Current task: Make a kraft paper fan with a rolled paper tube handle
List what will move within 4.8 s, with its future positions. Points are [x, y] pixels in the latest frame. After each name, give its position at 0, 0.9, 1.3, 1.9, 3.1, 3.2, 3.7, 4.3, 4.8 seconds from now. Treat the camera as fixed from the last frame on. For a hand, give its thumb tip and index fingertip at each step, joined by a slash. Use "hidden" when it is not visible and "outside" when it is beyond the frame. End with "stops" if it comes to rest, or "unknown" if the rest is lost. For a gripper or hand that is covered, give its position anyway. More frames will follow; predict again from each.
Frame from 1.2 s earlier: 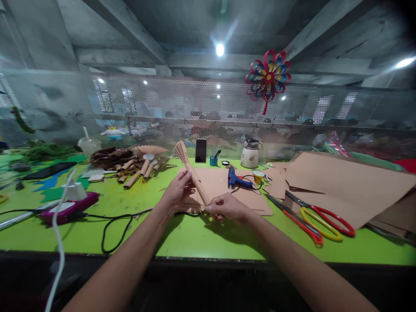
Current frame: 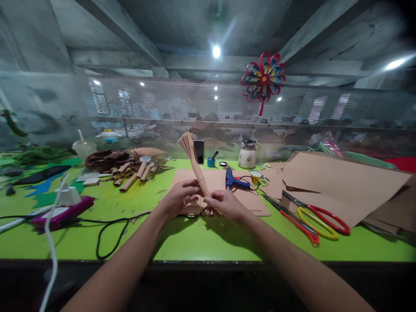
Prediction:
pleated kraft paper fan with tube handle: [198, 172] [200, 173] [200, 173] [196, 172] [201, 186] [201, 187] [202, 190] [194, 183] [193, 178]
left hand: [201, 190]/[204, 184] [201, 187]/[201, 192] [204, 190]/[202, 195] [193, 178]/[197, 175] [201, 185]/[206, 181] [200, 185]/[205, 181] [202, 187]/[206, 182] [194, 179]/[197, 176] [192, 177]/[197, 176]
right hand: [202, 199]/[204, 204] [204, 196]/[206, 202] [206, 195]/[205, 201] [210, 198]/[214, 199] [209, 195]/[211, 198] [210, 194]/[212, 198] [204, 199]/[211, 202] [201, 199]/[208, 211] [199, 206]/[200, 216]

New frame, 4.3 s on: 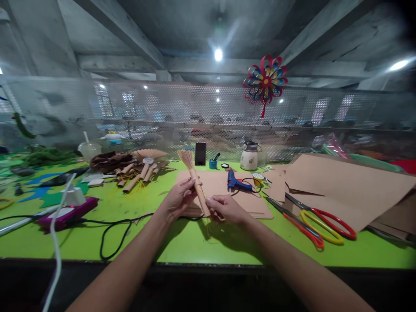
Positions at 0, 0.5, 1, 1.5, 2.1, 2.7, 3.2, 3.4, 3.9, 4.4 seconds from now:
pleated kraft paper fan with tube handle: [197, 185] [195, 180] [196, 180] [193, 179] [194, 179] [193, 180] [192, 180] [191, 179] [195, 183] [167, 185]
left hand: [197, 181]/[199, 178] [195, 179]/[200, 178] [196, 180]/[200, 180] [191, 179]/[196, 177] [194, 180]/[197, 179] [195, 176]/[194, 178] [195, 175]/[194, 177] [194, 176]/[193, 177] [198, 180]/[197, 184] [173, 186]/[171, 185]
right hand: [204, 201]/[210, 213] [201, 208]/[203, 218] [202, 208]/[197, 219] [214, 189]/[198, 214] [206, 218]/[204, 224] [208, 200]/[205, 194] [200, 218]/[200, 227] [202, 216]/[203, 227] [206, 244]/[220, 256] [232, 283]/[228, 289]

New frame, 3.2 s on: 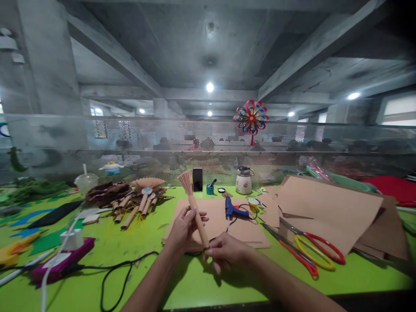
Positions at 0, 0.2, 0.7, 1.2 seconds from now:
pleated kraft paper fan with tube handle: [196, 213] [194, 212] [199, 216] [175, 223]
left hand: [199, 209]/[198, 210] [198, 209]/[196, 210] [201, 213]/[201, 217] [181, 223]/[179, 222]
right hand: [205, 253]/[205, 263] [207, 251]/[207, 262] [213, 282]/[227, 295] outside

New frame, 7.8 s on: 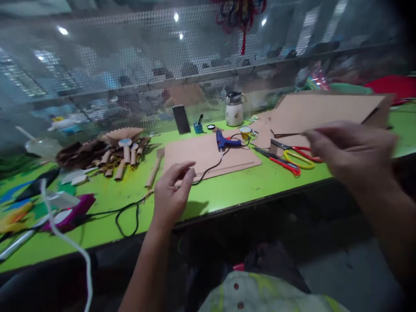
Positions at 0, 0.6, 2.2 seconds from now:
left hand: [195, 174]/[196, 165] [207, 161]/[208, 160] [205, 165]/[206, 170]
right hand: [308, 137]/[306, 137] [285, 134]/[285, 138] [272, 124]/[268, 124]

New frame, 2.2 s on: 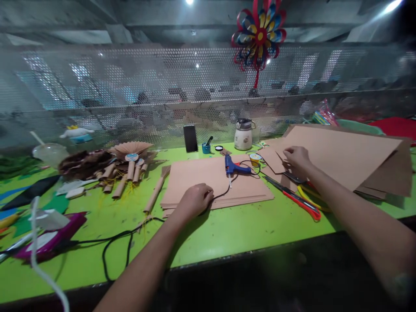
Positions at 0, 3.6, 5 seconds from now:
large kraft paper sheet: [338, 153] hidden [300, 130]

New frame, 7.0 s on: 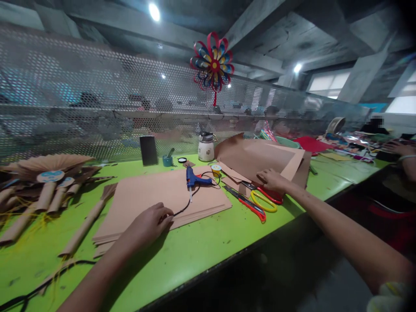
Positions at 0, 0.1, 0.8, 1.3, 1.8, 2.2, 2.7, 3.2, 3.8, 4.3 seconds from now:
large kraft paper sheet: [254, 159] [254, 159] [251, 165] [201, 213] [191, 231] [188, 229] [183, 233] [189, 226] [183, 215] [183, 209]
left hand: [173, 215]/[174, 217] [173, 215]/[174, 218] [172, 217]/[174, 220] [141, 234]/[148, 227] outside/[150, 277] outside outside outside outside/[118, 309] [118, 277]/[113, 278]
right hand: [265, 185]/[258, 177] [264, 180]/[257, 176] [274, 188]/[264, 179] [174, 297]/[168, 297] outside outside/[184, 311] [263, 241]/[251, 241] [268, 247]/[258, 248] [253, 229]/[248, 230] [243, 213]/[253, 223]

